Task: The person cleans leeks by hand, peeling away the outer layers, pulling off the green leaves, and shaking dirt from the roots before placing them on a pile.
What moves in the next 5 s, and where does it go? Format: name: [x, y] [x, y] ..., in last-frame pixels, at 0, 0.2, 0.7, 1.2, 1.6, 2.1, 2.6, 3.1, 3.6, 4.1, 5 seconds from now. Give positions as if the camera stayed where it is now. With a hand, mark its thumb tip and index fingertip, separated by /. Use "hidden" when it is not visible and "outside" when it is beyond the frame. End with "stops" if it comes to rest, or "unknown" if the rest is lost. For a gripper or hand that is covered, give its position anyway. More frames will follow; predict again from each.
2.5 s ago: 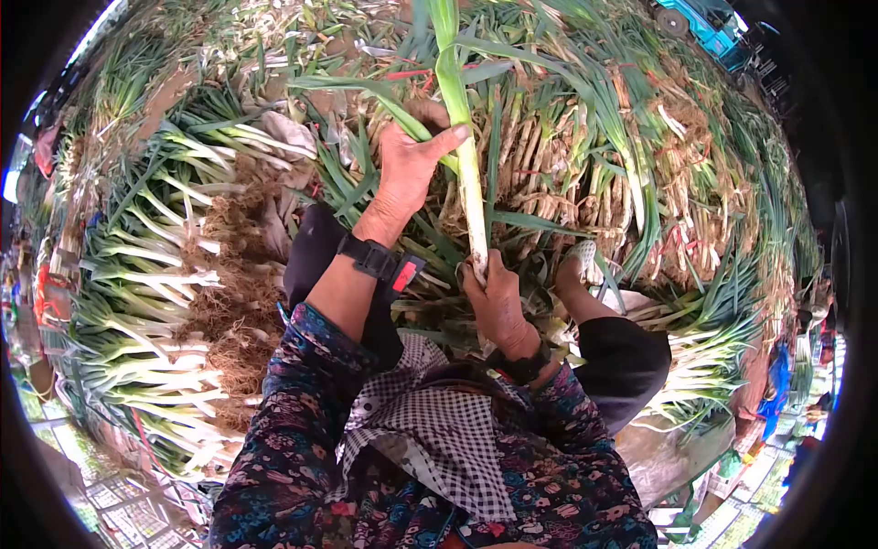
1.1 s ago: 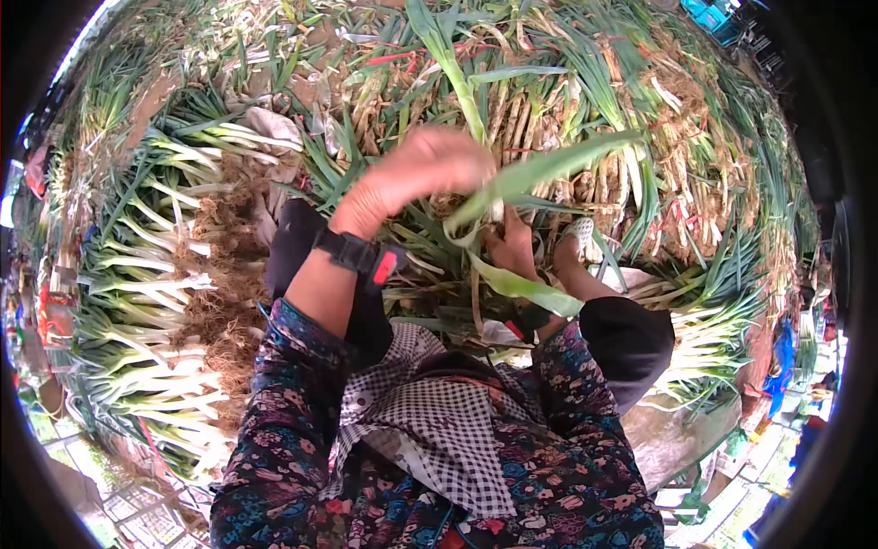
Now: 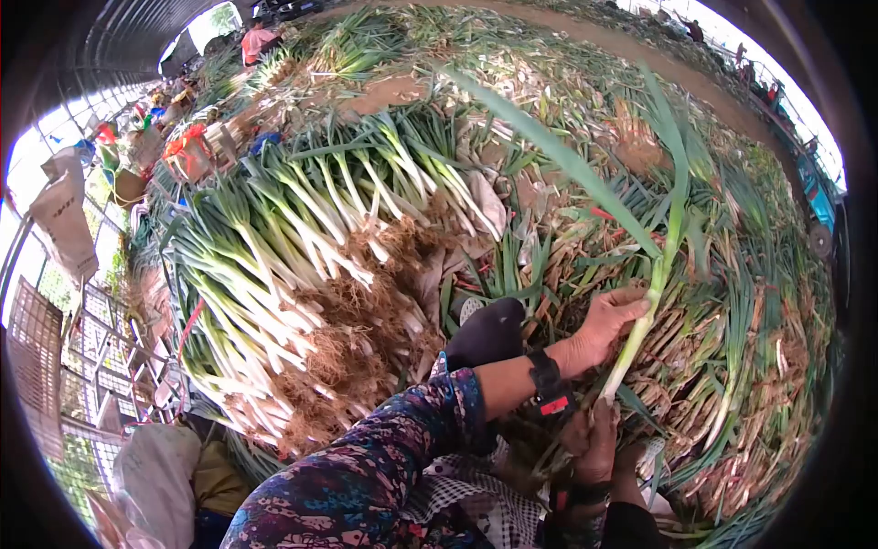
leek with white stalk and green leaves: [645, 318] [645, 330] [650, 352] [663, 368] [621, 345] [616, 354] [606, 350] [584, 338] [580, 331] [586, 334] [611, 346]
left hand: [646, 303]/[649, 292] [647, 305]/[650, 300] [654, 316]/[650, 315] [614, 431]/[613, 424] [639, 282]/[652, 301] [641, 264]/[658, 296] [621, 237]/[642, 265] [574, 201]/[599, 221] [549, 209]/[579, 235] [596, 234]/[604, 252] [631, 279]/[630, 282]
right hand: [605, 403]/[591, 407] [604, 410]/[591, 411] [620, 406]/[603, 413] [623, 408]/[623, 400] [589, 403]/[595, 392] [609, 392]/[618, 376] [602, 424]/[604, 410] [567, 474]/[570, 468] [580, 420]/[594, 405] [555, 453]/[556, 447] [611, 369]/[609, 369]

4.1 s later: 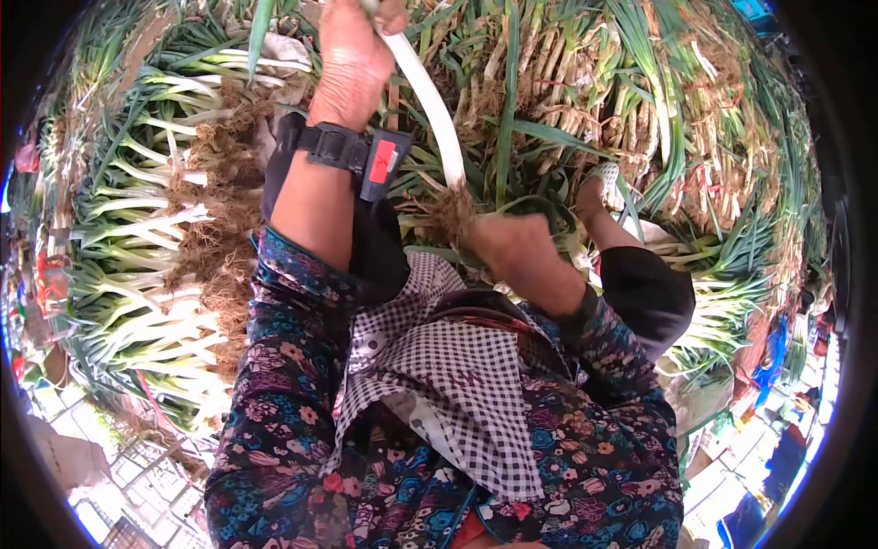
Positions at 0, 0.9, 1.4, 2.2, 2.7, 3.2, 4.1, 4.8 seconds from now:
leek with white stalk and green leaves: [423, 85] [463, 79] [474, 86] [465, 111] [509, 120] [415, 62] hidden hidden
left hand: outside outside outside [445, 21]/[454, 34] [468, 25]/[483, 34] outside [522, 95]/[514, 102] [459, 68]/[467, 66]
right hand: [491, 243]/[488, 235] [486, 107]/[485, 109] [529, 109]/[521, 115] [509, 150]/[510, 144] [577, 155]/[587, 132] [572, 223]/[577, 206] [728, 276]/[725, 265] [480, 56]/[494, 65]

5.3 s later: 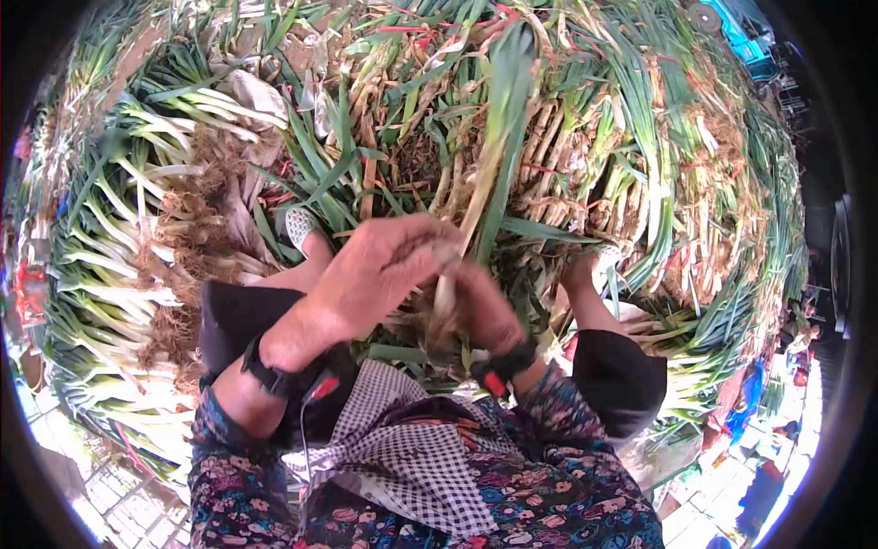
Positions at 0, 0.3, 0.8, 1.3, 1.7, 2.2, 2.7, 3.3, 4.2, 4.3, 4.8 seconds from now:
leek with white stalk and green leaves: [479, 199] [487, 290] [488, 293] [450, 289] [444, 268] [490, 253] [499, 300] [514, 281] [502, 249] [503, 251] [513, 259]
left hand: [444, 250]/[449, 240] [458, 193]/[451, 184] [507, 230]/[510, 203] [428, 164]/[452, 133] [382, 127]/[418, 123] [472, 207]/[497, 177] [493, 234]/[521, 223] [518, 270]/[510, 244] [524, 220]/[499, 182] [519, 223]/[494, 199] [529, 257]/[519, 262]
right hand: [449, 263]/[430, 262] [470, 359]/[467, 359] [491, 344]/[497, 323] [501, 308]/[491, 299] [490, 340]/[503, 317] [477, 304]/[490, 300] [480, 377]/[467, 384] [468, 322]/[467, 321] [477, 293]/[490, 288] [482, 294]/[498, 289] [497, 283]/[513, 274]

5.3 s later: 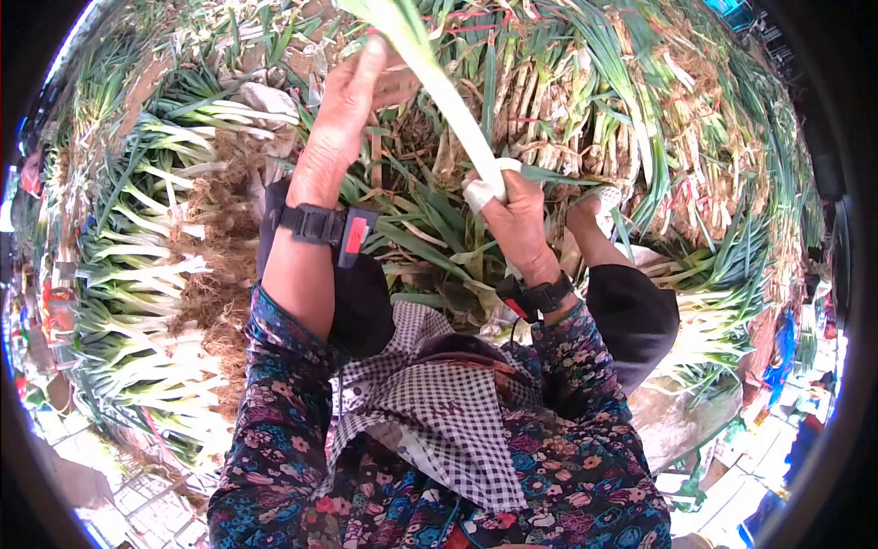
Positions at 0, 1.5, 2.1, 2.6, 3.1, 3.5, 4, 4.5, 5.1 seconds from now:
leek with white stalk and green leaves: [464, 126] [391, 161] [342, 118] [390, 150] [405, 168] [493, 170] [562, 175] [211, 124] hidden
left hand: [377, 39]/[406, 47] [271, 57]/[303, 44] [240, 57]/[263, 49] [316, 74]/[357, 58] [376, 89]/[411, 95] [506, 126]/[522, 129] [589, 202]/[582, 190] [168, 92]/[180, 95] [407, 164]/[411, 153]
right hand: [475, 193]/[472, 179] [444, 254]/[444, 241] [520, 342]/[521, 331] [462, 214]/[461, 183] [437, 318]/[433, 304] [476, 282]/[473, 279] [535, 278]/[545, 266] [456, 263]/[453, 259] [507, 127]/[505, 129]

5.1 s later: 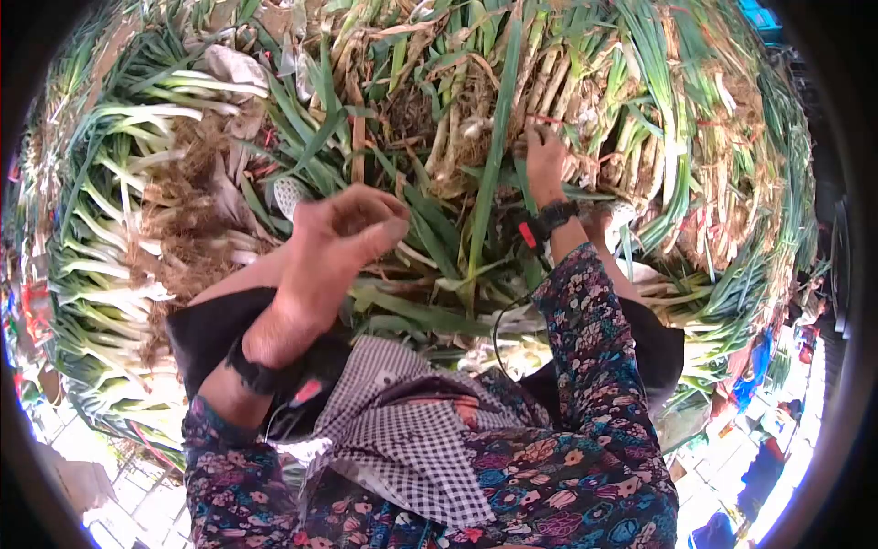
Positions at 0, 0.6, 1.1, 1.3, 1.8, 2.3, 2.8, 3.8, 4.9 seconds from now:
thick leek with dry outer skin: hidden [534, 68] [531, 251] [556, 294] [619, 252] [745, 316] [662, 369] [487, 290] [489, 254]
left hand: [394, 234]/[400, 209] [398, 221]/[418, 217] [444, 190]/[446, 189] [525, 154]/[529, 160] [262, 136]/[302, 148] [284, 137]/[277, 141] [764, 219]/[736, 151] [497, 229]/[500, 178] [430, 139]/[432, 112]
right hand: [525, 129]/[522, 129] [519, 129]/[493, 113] [509, 308]/[501, 305] [520, 396]/[514, 387] [569, 334]/[548, 327] [686, 386]/[670, 361] [569, 459]/[551, 436] [495, 230]/[491, 215] [554, 329]/[561, 310]

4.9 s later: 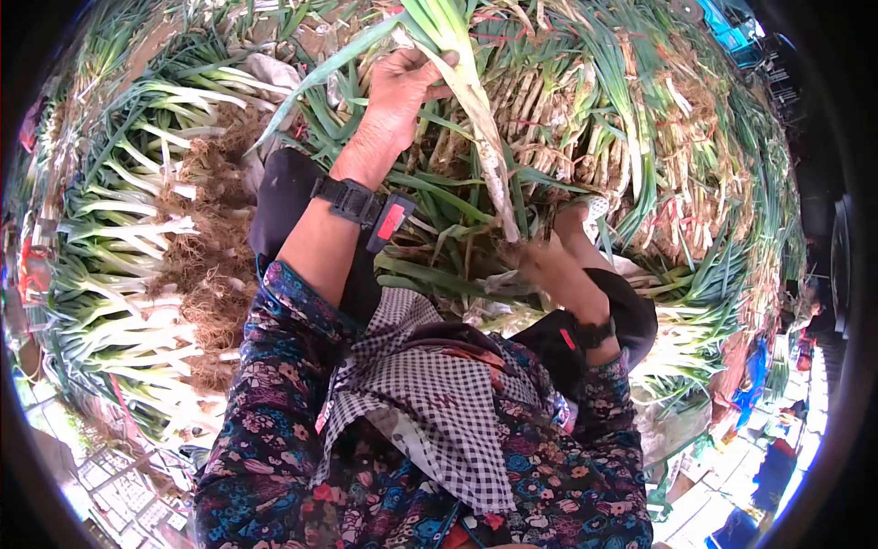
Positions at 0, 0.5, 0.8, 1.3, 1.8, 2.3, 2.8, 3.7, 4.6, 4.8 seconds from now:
thick leek with dry outer skin: [483, 130] [490, 139] [487, 142] [486, 135] [472, 135] [503, 120] [443, 101] [422, 103] [411, 129] [413, 133]
left hand: [453, 58]/[453, 54] [480, 83]/[478, 83] [480, 92]/[476, 86] [453, 57]/[451, 49] [483, 86]/[487, 81] [493, 130]/[500, 140] outside/[463, 2] [313, 2]/[379, 9] outside/[418, 4] outside/[425, 6]
right hand: [540, 242]/[544, 226] [493, 145]/[508, 138] [474, 207]/[466, 196] [493, 273]/[486, 270] [469, 199]/[479, 191] [478, 180]/[471, 180] [442, 179]/[458, 146] [464, 237]/[456, 225] [422, 162]/[439, 142] [424, 166]/[438, 155]

